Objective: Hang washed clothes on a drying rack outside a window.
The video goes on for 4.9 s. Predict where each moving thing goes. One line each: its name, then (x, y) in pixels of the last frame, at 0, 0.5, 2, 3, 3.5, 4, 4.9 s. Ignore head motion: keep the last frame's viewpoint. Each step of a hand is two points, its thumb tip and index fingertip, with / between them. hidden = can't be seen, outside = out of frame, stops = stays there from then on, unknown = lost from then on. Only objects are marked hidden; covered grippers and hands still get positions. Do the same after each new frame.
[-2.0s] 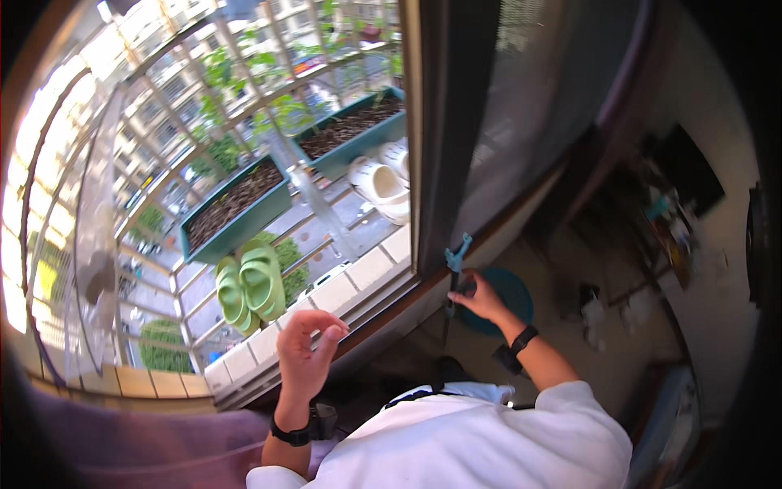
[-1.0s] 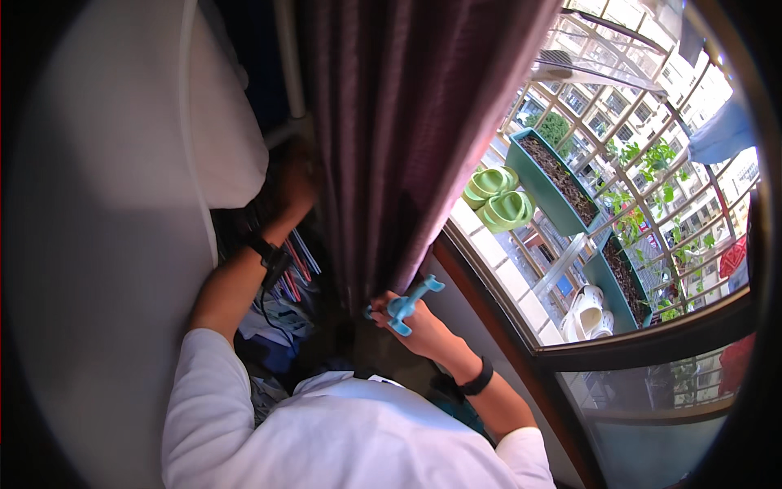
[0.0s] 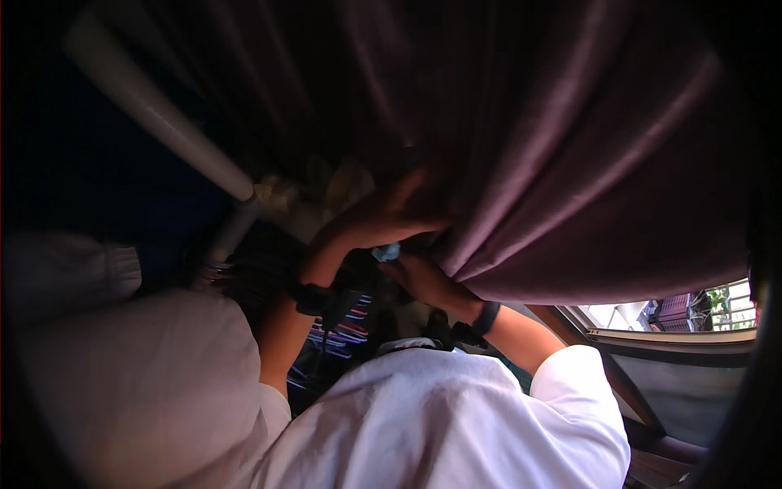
purple curtain: (538, 153) outside stops
light blue wire hanger: hidden hidden hidden (350, 457) (343, 477) (402, 442) (365, 311)
teal wire hanger: hidden hidden hidden (343, 416) (348, 439) (410, 438) (354, 301)
left hand: (450, 226)/(448, 163) (355, 263)/(319, 234) (354, 446)/(345, 446) (359, 459)/(353, 462) (376, 488)/(381, 484) (417, 446)/(414, 440) (278, 314)/(234, 304)
right hand: (382, 267)/(382, 253) (348, 198)/(353, 187) (384, 337)/(381, 343) (366, 436)/(365, 430) (361, 447)/(364, 450) (394, 432)/(392, 409) (271, 259)/(277, 268)

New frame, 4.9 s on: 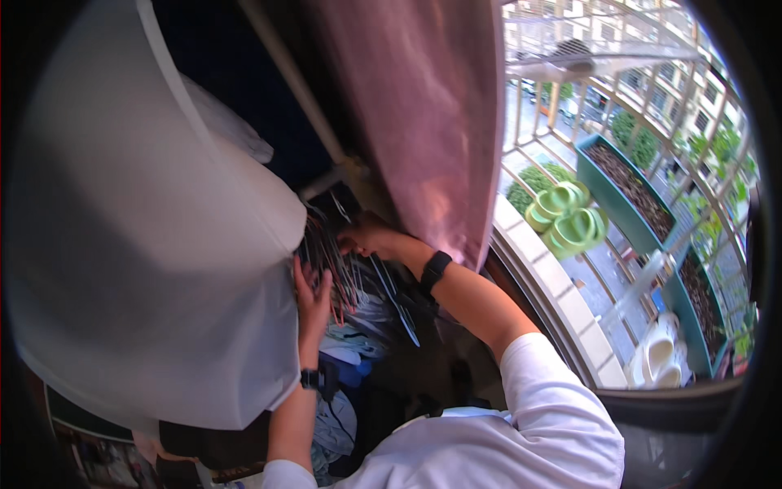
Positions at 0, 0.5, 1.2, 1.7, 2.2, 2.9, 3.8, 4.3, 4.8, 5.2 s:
dark-framed sliding window screen: (707, 394) (707, 394) (707, 394) (724, 382) (720, 349) (720, 351) (720, 351) (720, 351) (720, 351) hidden
left hand: (326, 272)/(297, 255) (361, 353)/(341, 335) (484, 381)/(490, 350) (652, 351)/(654, 362) (622, 305)/(623, 279) (579, 304)/(566, 256) (512, 185)/(526, 169) (516, 324)/(521, 306) (484, 481)/(488, 475) outside
right hand: (338, 231)/(340, 240) (316, 231)/(312, 226) (494, 432)/(499, 425) outside outside outside outside outside outside outside

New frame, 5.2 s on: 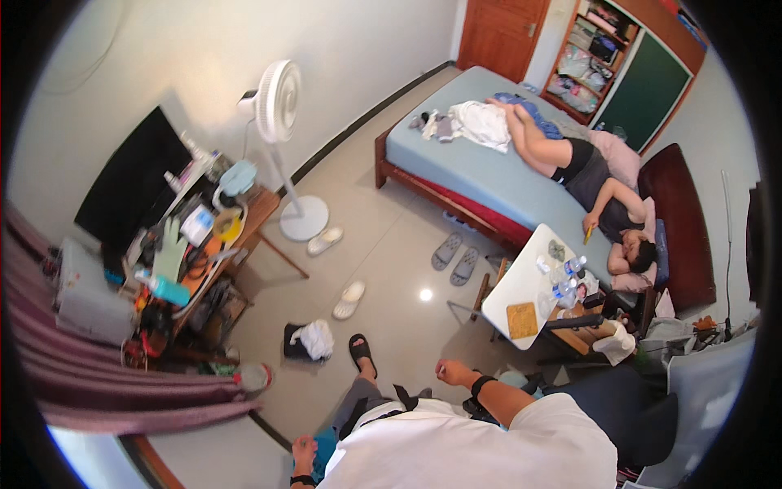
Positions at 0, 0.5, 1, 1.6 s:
left hand: (310, 432)/(311, 434) (317, 309)/(317, 309) (380, 205)/(378, 205) (394, 137)/(391, 139)
right hand: (436, 372)/(437, 368) (451, 292)/(453, 293) (467, 219)/(468, 223) (445, 150)/(447, 150)

